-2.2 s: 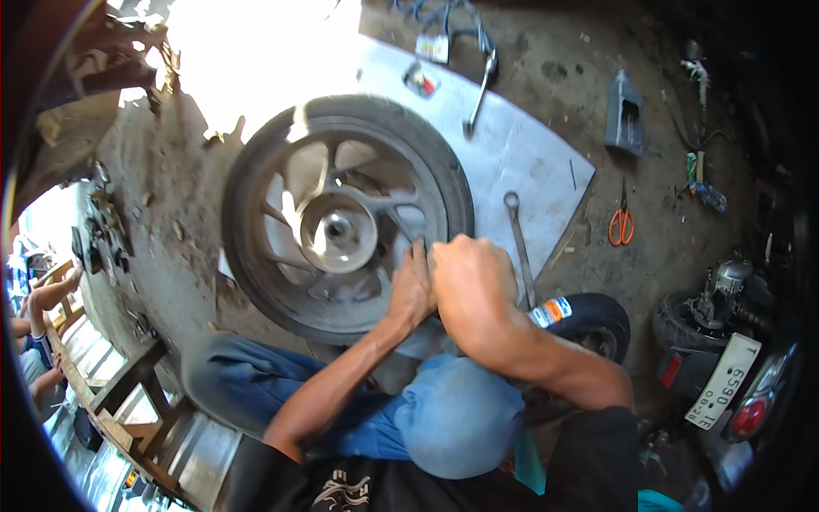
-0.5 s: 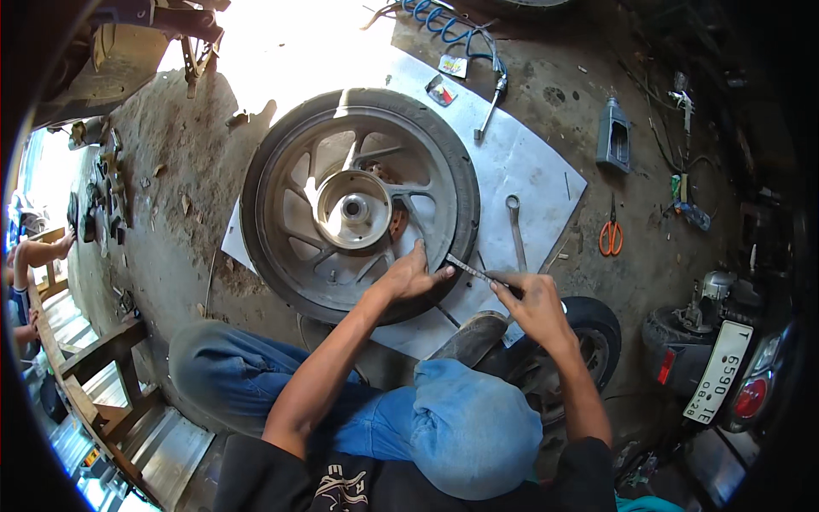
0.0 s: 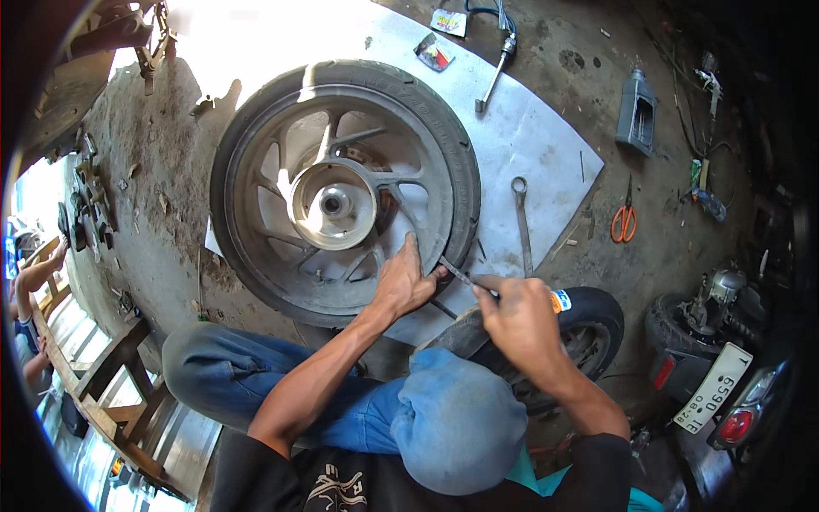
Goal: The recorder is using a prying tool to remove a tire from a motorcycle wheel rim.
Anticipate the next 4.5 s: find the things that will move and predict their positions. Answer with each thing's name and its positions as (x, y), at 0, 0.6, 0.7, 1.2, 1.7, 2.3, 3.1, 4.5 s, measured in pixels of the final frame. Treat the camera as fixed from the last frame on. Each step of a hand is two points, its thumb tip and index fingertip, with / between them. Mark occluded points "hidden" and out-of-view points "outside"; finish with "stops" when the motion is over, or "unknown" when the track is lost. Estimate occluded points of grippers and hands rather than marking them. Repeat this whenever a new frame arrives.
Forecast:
motorcycle wheel with worn tire: (343, 197) (347, 187) (335, 193) (339, 192) (338, 204) (350, 181) (343, 195) (346, 206)
flat steel tire lever: (468, 282) (481, 273) (477, 265) (501, 232) (534, 221) stops
flat steel tire lever: (444, 310) (444, 310) (444, 310) (444, 310) (435, 298) (526, 233) hidden hidden
left hand: (444, 271)/(415, 244) (453, 258)/(419, 232) (447, 262)/(407, 225) (439, 269)/(406, 231) (251, 190)/(242, 179) (231, 239)/(241, 230) (243, 246)/(252, 244) (249, 224)/(257, 227)
right hand: (480, 292)/(478, 283) (488, 274)/(494, 260) (500, 274)/(506, 261) (475, 271)/(487, 254) (445, 305)/(448, 284) (549, 219)/(552, 216) (445, 85)/(450, 94) (325, 70)/(339, 65)

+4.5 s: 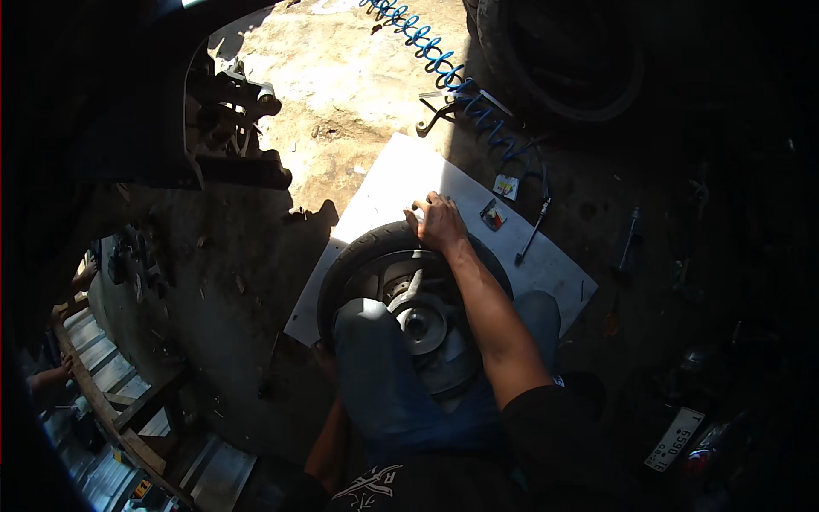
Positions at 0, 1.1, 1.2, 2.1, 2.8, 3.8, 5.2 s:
motorcycle wheel with worn tire: (415, 317) (422, 322) (422, 321) (414, 303) (407, 297) (416, 296) (350, 292)
left hand: (325, 316)/(327, 315) (342, 239)/(341, 238) (343, 236)/(339, 233) (337, 215)/(333, 208) (302, 276)/(313, 271) (314, 278)/(317, 281) (286, 276)/(285, 272)
right hand: (408, 211)/(417, 205) (410, 201)/(420, 198) (460, 198)/(463, 197) (456, 374)/(454, 375) (451, 375)/(458, 377) (464, 374)/(468, 370) (390, 423)/(394, 385)

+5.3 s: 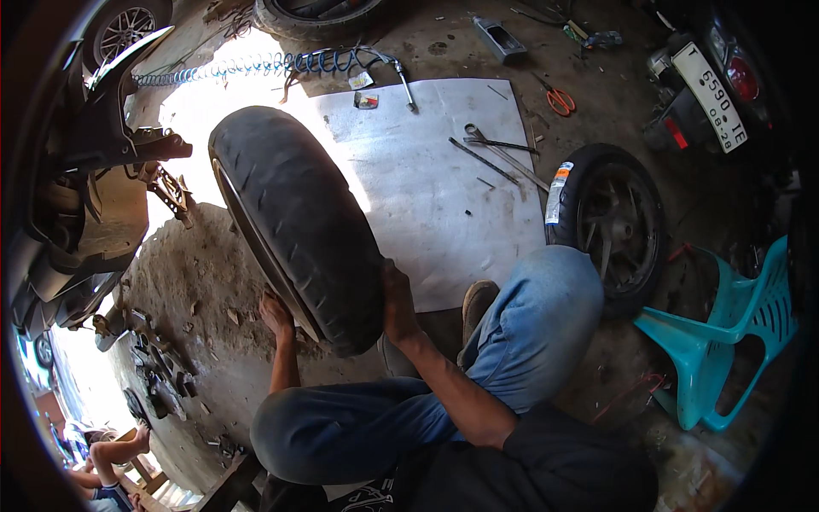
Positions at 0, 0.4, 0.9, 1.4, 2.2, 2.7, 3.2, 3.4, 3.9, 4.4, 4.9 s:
motorcycle wheel with worn tire: (297, 230) (317, 229) (297, 239) (307, 190) (274, 146) (255, 139) (270, 142) (299, 193) (356, 239) (354, 197) (355, 200)
small black valve cap: (468, 212) (468, 212) (468, 212) (468, 212) (468, 212) (494, 182) stops
left hand: (270, 292)/(272, 295) (243, 272)/(251, 284) (213, 294)/(222, 282) (175, 198)/(203, 167) (190, 91)/(200, 76) (194, 70)/(198, 48) (306, 84)/(305, 29) (347, 243)/(373, 181) (388, 360)/(401, 331) (416, 290)/(394, 250) (389, 272)/(378, 257)
right hand: (373, 264)/(354, 253) (364, 281)/(349, 260) (298, 334)/(299, 312) (362, 288)/(350, 310) (464, 219)/(474, 208) (488, 190)/(493, 181) (499, 197)/(500, 190) (493, 162)/(475, 163) (473, 206)/(449, 209) (441, 151)/(443, 145) (509, 160)/(512, 146)

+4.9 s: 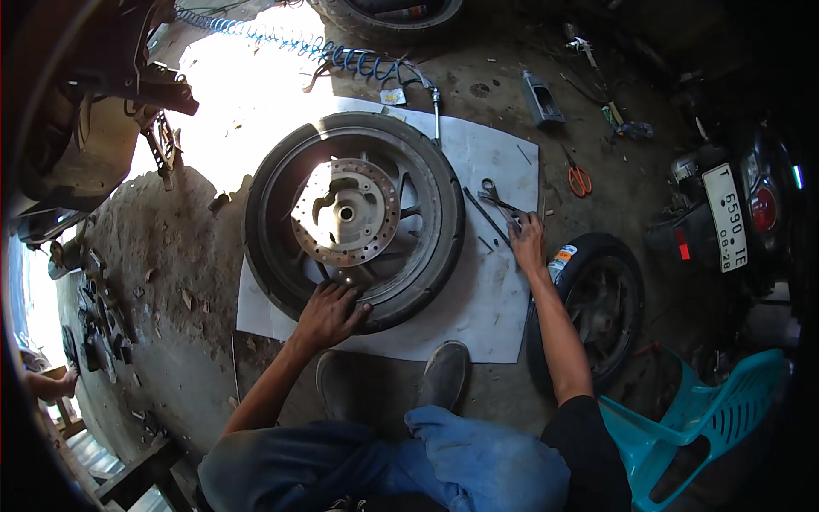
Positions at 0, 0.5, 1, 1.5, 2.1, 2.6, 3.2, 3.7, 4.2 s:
flat steel tire lever: (489, 219) (492, 215) (462, 291) (425, 291) (435, 308) stops
left hand: (367, 308)/(359, 287) (377, 302)/(362, 283) (406, 295)/(377, 268) (410, 304)/(384, 277) (413, 314)/(381, 286) (405, 315)/(377, 287) (410, 296)/(379, 273) (411, 281)/(367, 265) (414, 288)/(371, 266)
right hand: (516, 224)/(524, 211) (509, 229)/(513, 220) (491, 300)/(487, 279) (454, 303)/(445, 291) (458, 351)/(450, 311) (453, 348)/(441, 317) (451, 333)/(449, 323) (442, 320)/(445, 308) (442, 332)/(451, 305)

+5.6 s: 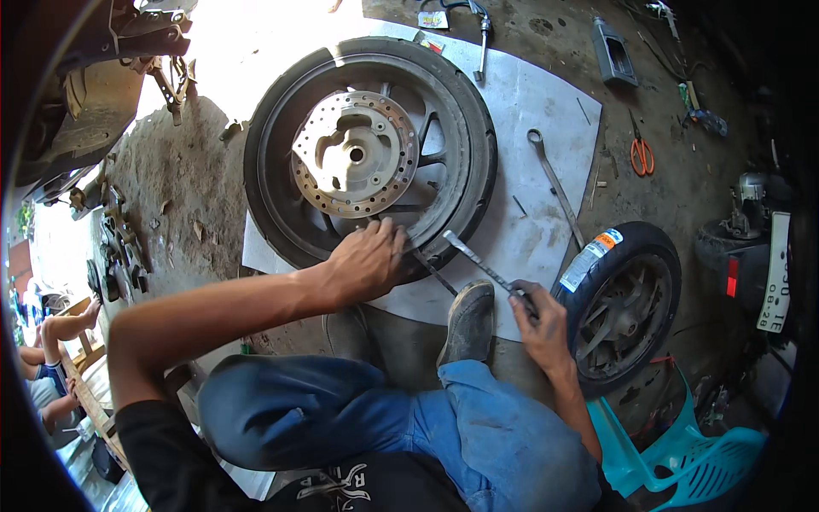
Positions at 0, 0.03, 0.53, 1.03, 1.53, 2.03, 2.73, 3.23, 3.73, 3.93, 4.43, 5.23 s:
flat steel tire lever: (490, 273) (483, 275) (460, 270) (463, 270) (462, 275) (458, 267) (464, 250) (477, 253) (470, 250) (469, 246) (472, 256) (471, 260)
left hand: (409, 273)/(392, 226) (413, 273)/(398, 224) (437, 264)/(407, 231) (440, 263)/(405, 241) (434, 268)/(402, 239) (433, 271)/(399, 245) (429, 255)/(405, 240) (441, 252)/(411, 207) (438, 260)/(414, 214) (440, 257)/(418, 208) (440, 247)/(417, 207) (430, 261)/(419, 200)
right hand: (517, 294)/(519, 281) (508, 303)/(509, 288) (476, 304)/(464, 270) (483, 300)/(470, 269) (476, 298)/(464, 273) (477, 296)/(465, 270) (472, 254)/(476, 252) (491, 271)/(489, 255) (484, 275)/(479, 255) (480, 273)/(477, 259) (479, 269)/(483, 269) (480, 275)/(485, 269)

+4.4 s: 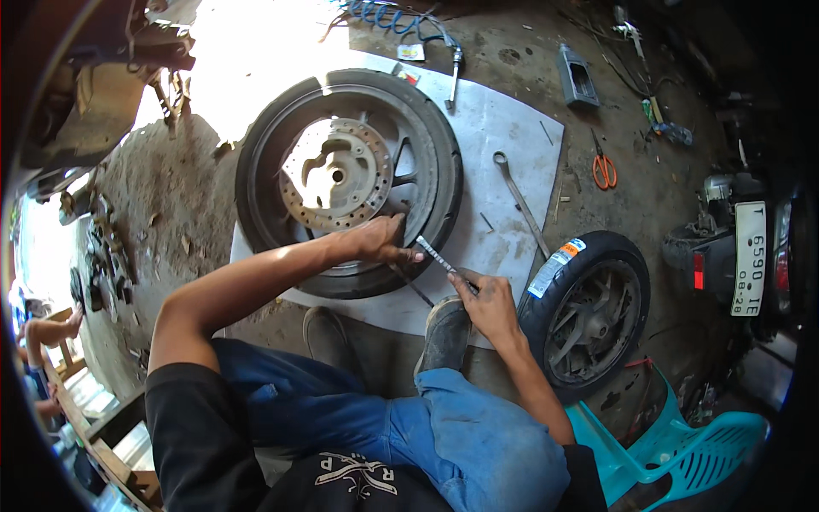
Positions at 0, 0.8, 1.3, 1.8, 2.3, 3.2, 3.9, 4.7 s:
flat steel tire lever: (448, 266) (446, 270) (449, 261) (473, 269) (471, 262) (459, 253) (447, 277) (447, 277)
flat steel tire lever: (416, 289) (416, 289) (416, 289) (416, 289) (427, 278) (406, 303) (437, 293) (462, 249)
left hand: (419, 261)/(398, 227) (410, 273)/(400, 221) (428, 259)/(409, 224) (441, 237)/(412, 218) (436, 228)/(400, 215) (426, 225)/(394, 225) (425, 245)/(397, 220) (380, 258)/(392, 239)
right hand: (454, 278)/(458, 279) (455, 284)/(460, 280) (462, 270)/(468, 263) (435, 309)/(443, 298) (437, 303)/(442, 308) (412, 343)/(420, 339) (449, 311)/(456, 310) (495, 275)/(486, 253)

